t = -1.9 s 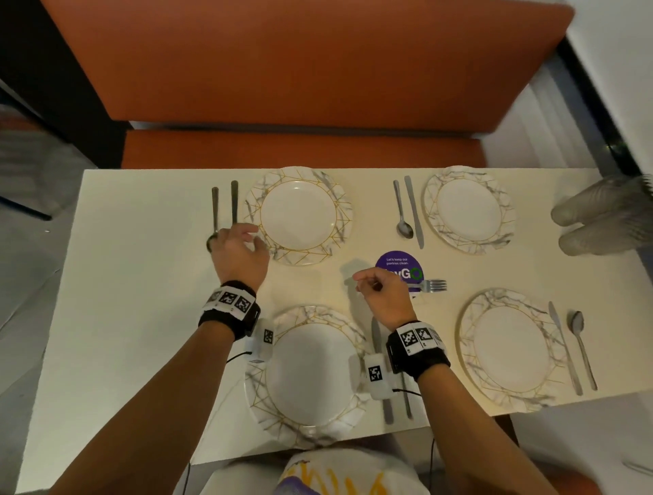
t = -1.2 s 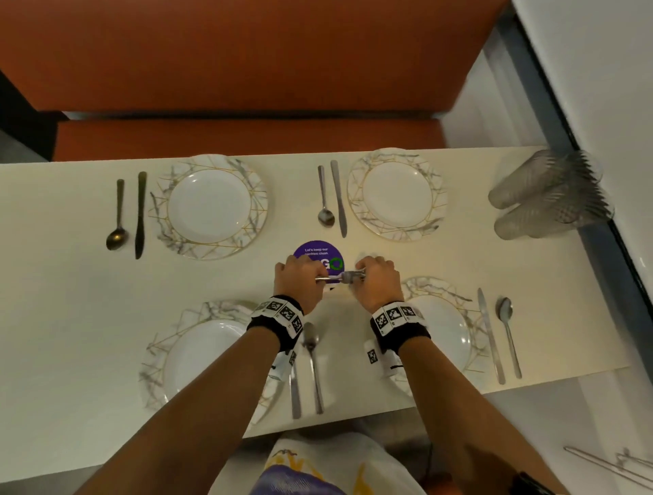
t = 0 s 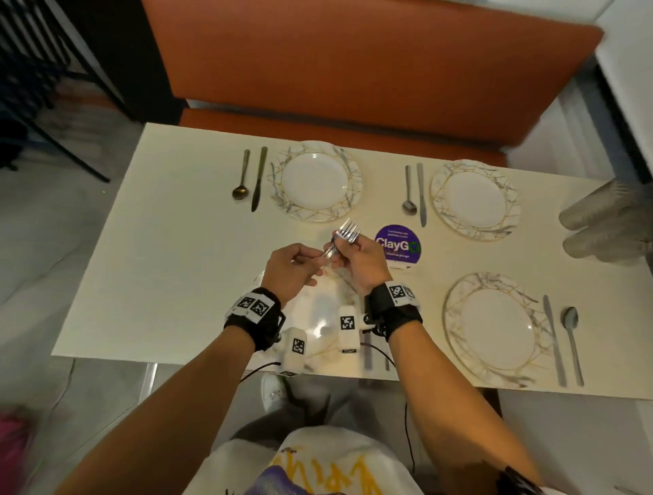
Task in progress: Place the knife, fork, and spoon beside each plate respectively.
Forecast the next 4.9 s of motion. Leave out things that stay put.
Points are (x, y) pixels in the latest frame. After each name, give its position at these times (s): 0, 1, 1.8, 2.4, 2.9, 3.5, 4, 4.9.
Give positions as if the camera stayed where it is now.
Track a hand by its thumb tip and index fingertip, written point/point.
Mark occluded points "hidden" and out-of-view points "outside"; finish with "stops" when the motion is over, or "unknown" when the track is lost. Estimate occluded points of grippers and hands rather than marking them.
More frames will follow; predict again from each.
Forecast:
silver fork: (333, 246) (237, 301) (231, 305) stops
silver fork: (338, 241) (296, 286) (303, 294) (360, 278) (445, 272) (436, 292) (435, 322) (438, 328)
silver fork: (338, 241) (296, 286) (303, 294) (362, 276) (450, 268) (476, 290) (485, 310) (488, 318)
silver fork: (338, 241) (296, 286) (303, 294) (362, 276) (450, 268) (476, 290) (485, 310) (488, 318)
left hand: (324, 258)/(320, 258) (231, 304)/(234, 303) (225, 297)/(226, 300) (355, 295)/(348, 294) (440, 278)/(441, 277) (436, 294)/(437, 294) (426, 326)/(433, 329) (425, 321)/(423, 324)
right hand: (339, 241)/(334, 239) (306, 266)/(299, 267) (312, 273)/(306, 274) (361, 270)/(355, 270) (452, 263)/(445, 258) (483, 271)/(478, 272) (494, 290)/(487, 292) (495, 297)/(489, 299)

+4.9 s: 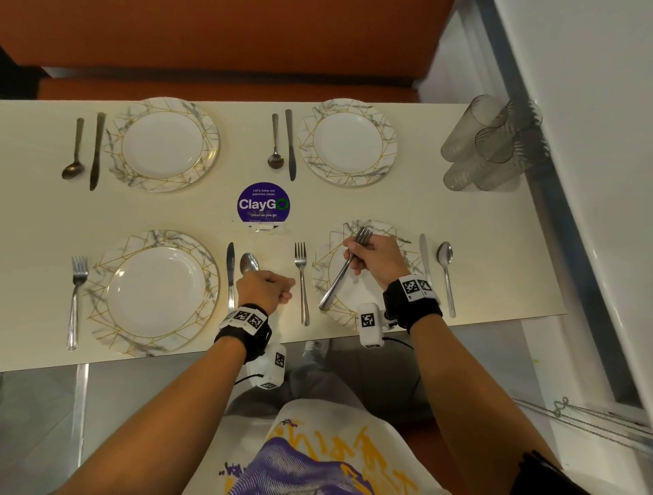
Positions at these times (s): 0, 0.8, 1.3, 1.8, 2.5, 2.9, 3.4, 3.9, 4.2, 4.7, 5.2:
silver fork: (346, 267) (320, 236) (269, 205) (300, 192) (403, 156) (396, 148) (396, 146) (398, 144) (401, 135) stops
silver fork: (346, 267) (317, 239) (262, 209) (296, 193) (349, 169) (339, 169) (343, 168) (340, 169) (330, 170) (281, 172) (215, 152)
left hand: (288, 281)/(287, 284) (285, 265)/(283, 253) (249, 208)/(256, 209) (292, 200)/(296, 194) (351, 164)/(350, 161) (340, 166)/(342, 160) (344, 164)/(344, 160) (341, 166)/(342, 161) (332, 164)/(333, 162) (280, 164)/(278, 163) (196, 157)/(202, 159)
right hand: (350, 245)/(346, 248) (321, 233)/(318, 232) (283, 237)/(276, 230) (300, 209)/(307, 200) (404, 156)/(406, 157) (400, 148)/(402, 150) (400, 144)/(402, 148) (404, 140)/(403, 149) (410, 141)/(402, 136) (286, 176)/(287, 175) (213, 160)/(218, 157)

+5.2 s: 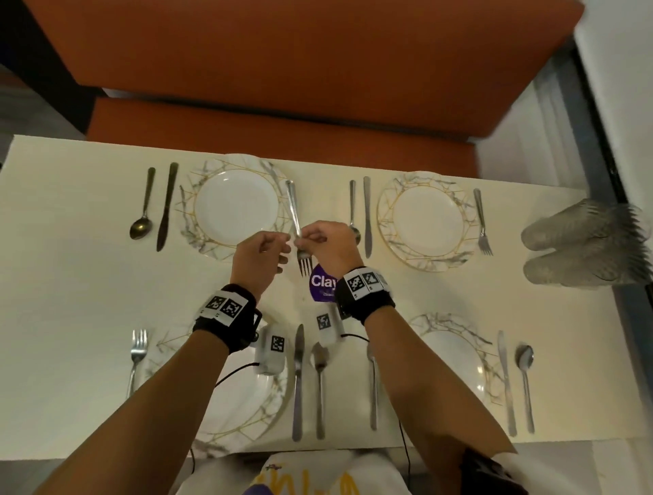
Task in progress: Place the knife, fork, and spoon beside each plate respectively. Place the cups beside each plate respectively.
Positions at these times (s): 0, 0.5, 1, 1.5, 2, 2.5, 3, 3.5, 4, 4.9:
silver fork: (298, 229) (306, 208) (304, 211) stops
ribbed clear glass: (566, 267) (566, 267) (566, 267) (566, 267) (566, 267) (566, 267) (577, 258) (564, 258) (505, 258) (188, 267)
ribbed clear glass: (612, 267) (612, 267) (612, 267) (612, 267) (612, 267) (612, 267) (608, 261) (602, 262) (562, 272) (278, 284)
left hand: (282, 238)/(287, 240) (269, 272)/(275, 271) (269, 273)/(275, 271) (269, 275)/(276, 271) (316, 271)/(323, 269) (514, 275)/(521, 274) (618, 290)/(651, 246) (581, 282)/(628, 246) (552, 295)/(544, 238) (206, 290)/(167, 246)
right hand: (298, 242)/(303, 236) (307, 218)/(306, 216) (304, 218)/(304, 221) (304, 219)/(305, 225) (362, 239)/(354, 236) (569, 272)/(560, 262) (650, 291)/outside (628, 284)/outside (588, 298)/(612, 254) (272, 316)/(279, 256)

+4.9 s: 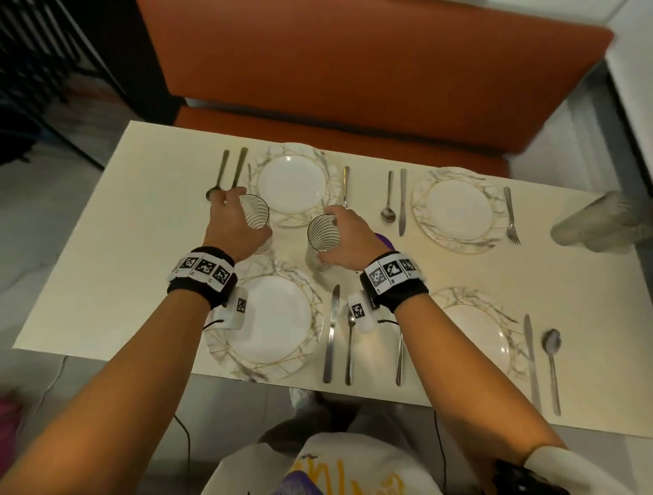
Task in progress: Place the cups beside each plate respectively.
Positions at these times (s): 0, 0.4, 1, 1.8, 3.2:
ribbed clear glass: (253, 217) (238, 213) (246, 222) stops
ribbed clear glass: (585, 221) (585, 221) (585, 221) (585, 221) (450, 241)
ribbed clear glass: (622, 227) (622, 227) (622, 227) (622, 227) (521, 263)
left hand: (268, 232)/(243, 194) (252, 226)/(227, 191) (276, 208)/(244, 171) (624, 217)/(618, 190) (482, 259)/(468, 214)
right hand: (319, 257)/(328, 212) (315, 262)/(318, 216) (326, 260)/(341, 208) (636, 240)/outside (537, 280)/(554, 237)

